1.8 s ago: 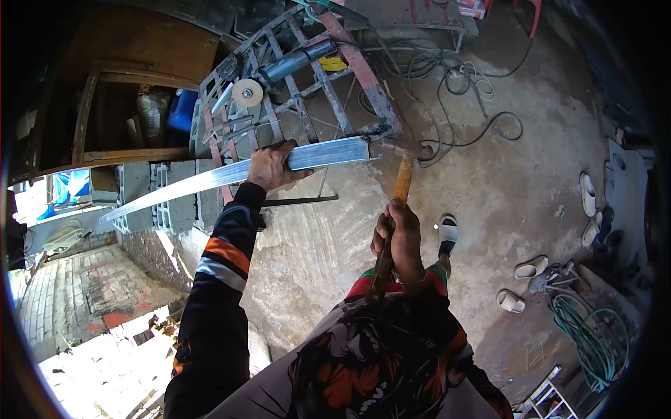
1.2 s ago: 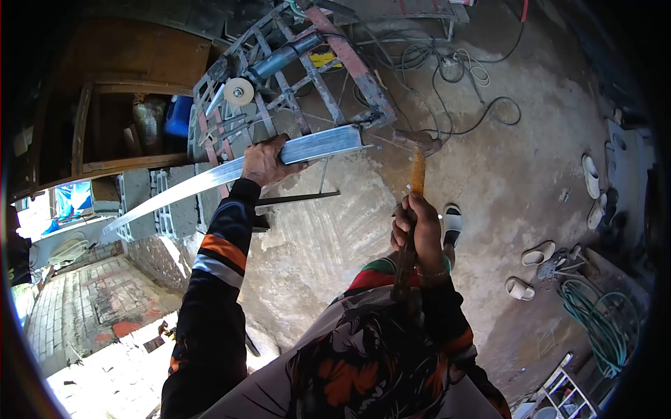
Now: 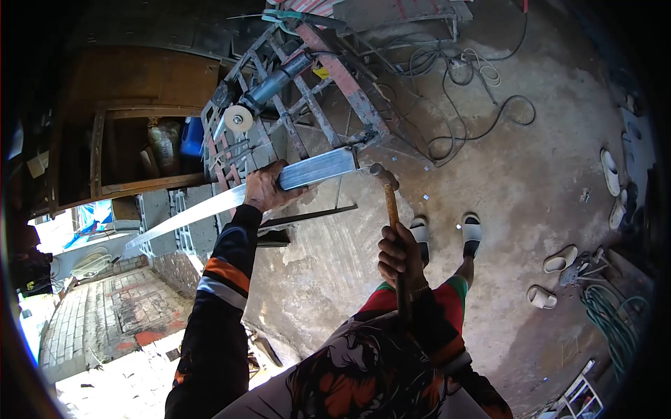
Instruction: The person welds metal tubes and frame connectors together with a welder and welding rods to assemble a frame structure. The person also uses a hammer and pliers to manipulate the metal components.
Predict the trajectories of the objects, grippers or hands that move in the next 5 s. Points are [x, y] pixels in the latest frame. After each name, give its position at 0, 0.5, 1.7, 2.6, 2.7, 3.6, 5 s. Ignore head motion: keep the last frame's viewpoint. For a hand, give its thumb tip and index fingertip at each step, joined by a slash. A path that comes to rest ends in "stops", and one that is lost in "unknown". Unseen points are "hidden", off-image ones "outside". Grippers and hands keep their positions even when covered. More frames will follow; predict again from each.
long silver rectangular metal tube: [237, 195] [237, 194] [238, 194] [226, 199] [220, 202] [203, 209] [239, 190]
ball-peen hammer with yellow and black handle: [393, 216] [395, 219] [399, 216] [419, 211] [408, 189] [291, 114] [303, 104]
left hand: [303, 192]/[287, 170] [303, 192]/[287, 171] [303, 192]/[287, 170] [301, 191]/[285, 169] [301, 193]/[284, 168] [278, 192]/[246, 177] [301, 193]/[286, 170]
right hand: [399, 225]/[395, 240] [401, 225]/[396, 241] [403, 223]/[398, 238] [409, 227]/[414, 234] [400, 213]/[411, 217] [294, 121]/[290, 106] [302, 17]/[303, 8]

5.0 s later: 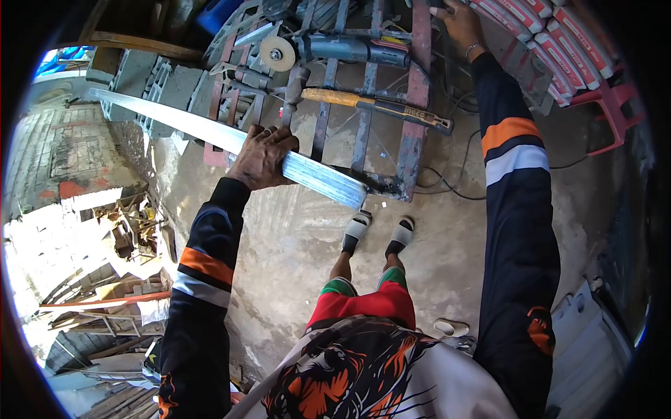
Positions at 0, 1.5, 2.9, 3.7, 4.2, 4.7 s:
long silver rectangular metal tube: [231, 139] [221, 148] stops
right hand: [435, 8]/outside [340, 360]/[395, 359] [336, 361]/[385, 356] stops

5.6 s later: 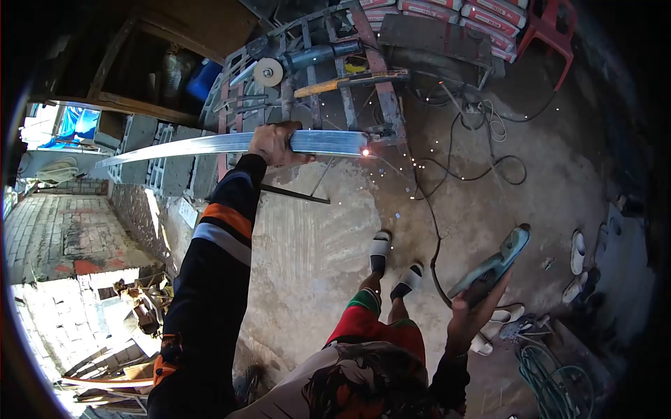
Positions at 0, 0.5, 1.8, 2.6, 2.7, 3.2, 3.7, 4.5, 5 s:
long silver rectangular metal tube: [233, 142] [230, 140] [218, 138] [234, 139] stops
ball-peen hammer with yellow and black handle: [338, 84] [338, 84] [338, 84] [415, 172] [421, 204] [396, 203] [392, 201] [384, 205] [402, 217]
teal welding electrode holder with rod: [497, 264] [494, 73] [354, 4] stops
right hand: [464, 298]/[502, 265] [488, 82]/[489, 76] [329, 54]/[335, 44] [410, 146]/[401, 152] [422, 180]/[415, 183] [401, 180]/[394, 186] [393, 179]/[386, 185] [385, 181]/[379, 187] [406, 198]/[399, 197]

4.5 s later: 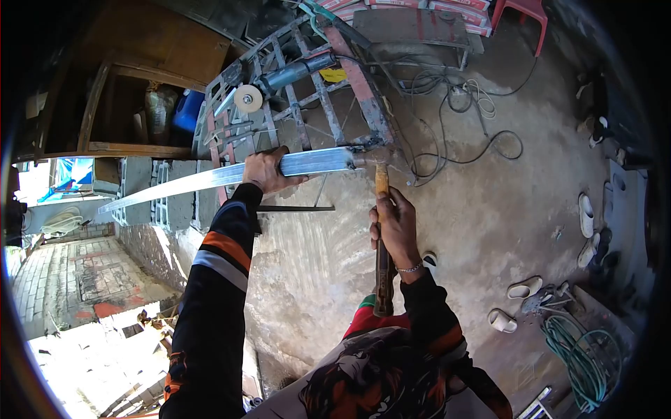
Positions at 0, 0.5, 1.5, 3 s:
long silver rectangular metal tube: [229, 175] [225, 174] [235, 173] [188, 193]
ball-peen hammer with yellow and black handle: [383, 215] [403, 223] [404, 234] [263, 138]
left hand: [303, 180]/[285, 156] [298, 183]/[286, 157] [283, 178]/[286, 173] [301, 188]/[292, 172]
right hand: [379, 193]/[375, 199] [402, 206]/[396, 205] [409, 221]/[399, 215] [248, 147]/[237, 142]

